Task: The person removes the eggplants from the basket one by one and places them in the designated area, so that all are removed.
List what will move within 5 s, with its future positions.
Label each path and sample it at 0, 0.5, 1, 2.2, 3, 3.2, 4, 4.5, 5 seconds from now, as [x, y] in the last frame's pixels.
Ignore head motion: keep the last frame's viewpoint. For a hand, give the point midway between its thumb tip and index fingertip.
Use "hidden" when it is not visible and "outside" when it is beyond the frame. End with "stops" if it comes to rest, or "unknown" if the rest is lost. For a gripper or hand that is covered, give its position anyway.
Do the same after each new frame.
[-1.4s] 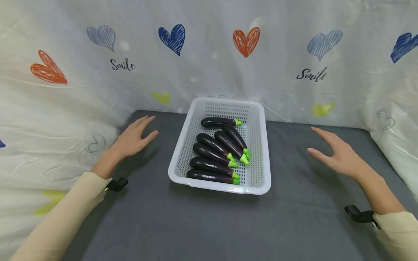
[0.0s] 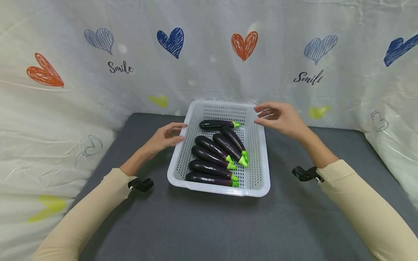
purple eggplant with green stem: [218, 125] [218, 125] [218, 125] [214, 124] [214, 123] [213, 123] [210, 107] [215, 103] [229, 103]
right hand: [254, 116] [231, 106] [218, 102] [202, 120] [202, 125] [202, 123] [202, 98] [210, 87] [225, 84]

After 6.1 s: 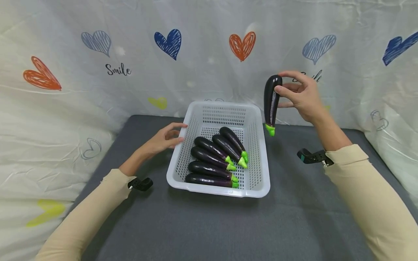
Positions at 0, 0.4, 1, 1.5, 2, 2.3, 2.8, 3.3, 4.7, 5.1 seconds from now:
purple eggplant with green stem: [271, 104] [286, 113] [290, 132] [284, 137] [277, 143] [275, 144] [272, 142] [272, 142] [283, 144] [283, 144]
right hand: [277, 83] [295, 92] [303, 113] [294, 120] [284, 125] [280, 127] [277, 127] [277, 130] [293, 129] [295, 124]

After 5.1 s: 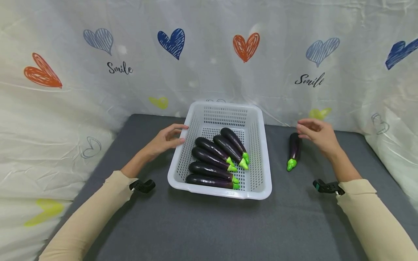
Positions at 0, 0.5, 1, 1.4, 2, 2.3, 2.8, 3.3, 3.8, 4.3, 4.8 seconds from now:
right hand: [297, 126] [284, 121] [261, 115] [247, 112] [235, 119] [231, 114] [230, 103] [225, 105] [222, 116] [221, 127] [221, 130]

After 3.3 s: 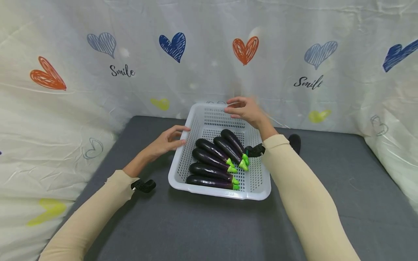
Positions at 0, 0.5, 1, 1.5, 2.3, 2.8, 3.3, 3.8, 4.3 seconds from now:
purple eggplant with green stem: [235, 144] [235, 144] [235, 144] [236, 143] [231, 129] [235, 115] [243, 111] [254, 115] [263, 118]
right hand: [225, 107] [222, 118] [221, 128] [222, 131] [222, 112] [226, 95] [239, 90] [250, 93] [261, 98]

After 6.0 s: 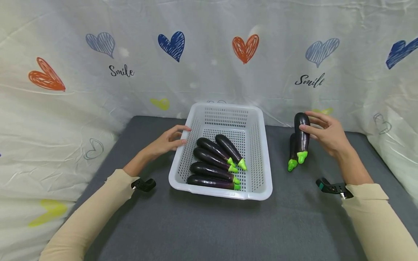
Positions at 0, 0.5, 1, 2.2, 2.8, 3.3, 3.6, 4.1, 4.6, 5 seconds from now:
purple eggplant with green stem: [302, 136] [315, 146] [317, 151] [312, 153] [308, 154] stops
right hand: [303, 120] [315, 132] [319, 136] [312, 140] [318, 137] [311, 130] [301, 126] [285, 121] [267, 121] [254, 116]

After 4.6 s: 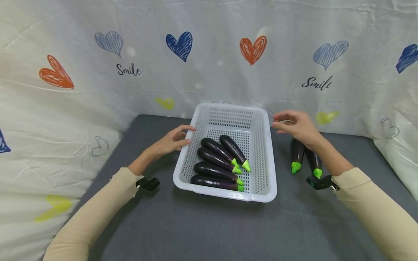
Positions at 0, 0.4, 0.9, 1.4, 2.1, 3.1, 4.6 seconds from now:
purple eggplant with green stem: [234, 151] [234, 151] [234, 151] [234, 151] [234, 151] [235, 151] [227, 134]
right hand: [272, 123] [260, 117] [242, 105] [227, 103] [225, 122] [222, 139] [220, 114]

